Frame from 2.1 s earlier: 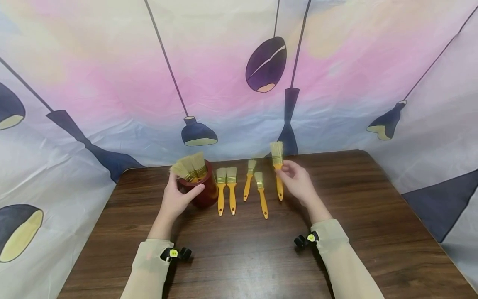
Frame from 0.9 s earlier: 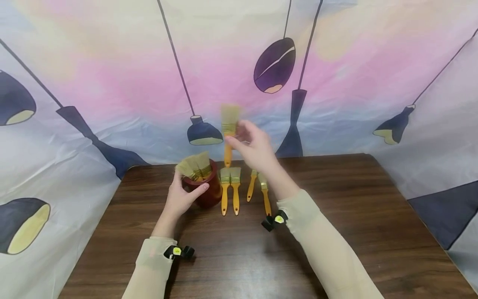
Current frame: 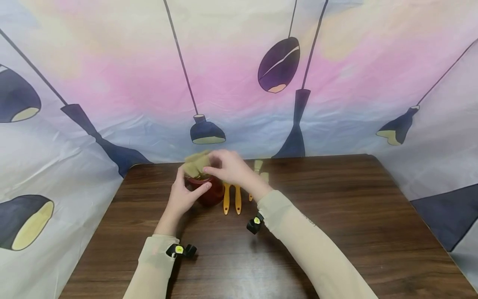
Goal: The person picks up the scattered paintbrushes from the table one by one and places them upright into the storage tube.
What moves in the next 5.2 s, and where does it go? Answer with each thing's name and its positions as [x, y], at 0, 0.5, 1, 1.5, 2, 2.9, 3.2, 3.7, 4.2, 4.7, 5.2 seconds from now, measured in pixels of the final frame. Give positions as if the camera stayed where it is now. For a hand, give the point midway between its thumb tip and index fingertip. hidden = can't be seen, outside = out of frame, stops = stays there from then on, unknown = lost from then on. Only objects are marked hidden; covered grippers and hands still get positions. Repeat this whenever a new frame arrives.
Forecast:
narrow yellow-handled paintbrush: [267, 184] [267, 184] [267, 184] [267, 184] [270, 193] [276, 192] [277, 192] [279, 186] [280, 179] [276, 168] [240, 137]
right hand: [198, 165] [198, 165] [229, 158] [259, 174] [264, 188] [267, 192] [269, 191] [271, 187] [271, 178] [264, 165] [235, 133]

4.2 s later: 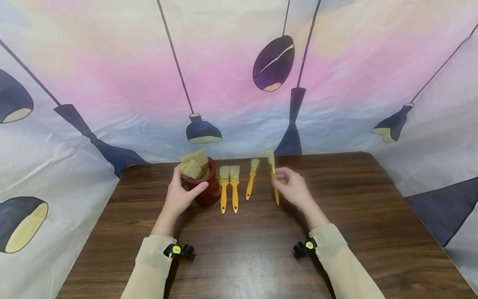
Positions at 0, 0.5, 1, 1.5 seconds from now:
narrow yellow-handled paintbrush: [274, 178] [268, 167] [233, 137] [205, 138]
right hand: [267, 177] [261, 164] [231, 132] [205, 133]

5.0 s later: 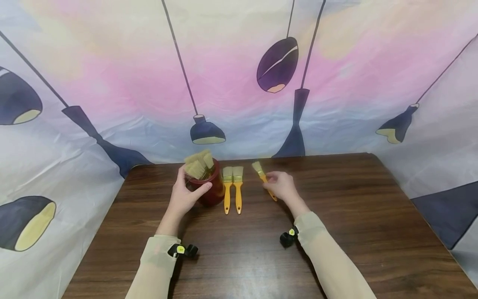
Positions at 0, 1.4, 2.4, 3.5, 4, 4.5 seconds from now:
narrow yellow-handled paintbrush: [264, 180] [261, 158] [209, 156] [208, 168] hidden hidden
right hand: [259, 180] [252, 156] [204, 156] [216, 156] [233, 169] [232, 182]

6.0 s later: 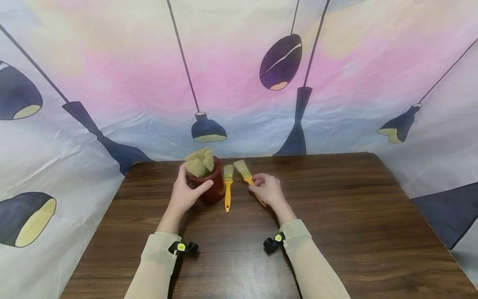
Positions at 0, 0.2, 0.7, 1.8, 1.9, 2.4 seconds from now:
wide yellow-handled paintbrush: [250, 183] [250, 181] [248, 173] [229, 149] [226, 143] [206, 155]
right hand: [245, 182] [243, 181] [241, 176] [223, 148] [218, 143] [201, 152]

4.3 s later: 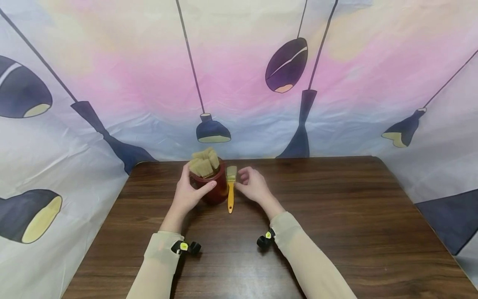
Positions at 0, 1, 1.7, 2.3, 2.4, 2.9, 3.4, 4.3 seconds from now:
wide yellow-handled paintbrush: [232, 189] [246, 187] [253, 187] [252, 173] [252, 171] [251, 152] [229, 144] [217, 165]
right hand: [231, 179] [239, 185] [248, 187] [247, 174] [246, 172] [242, 154] [220, 138] [211, 159]

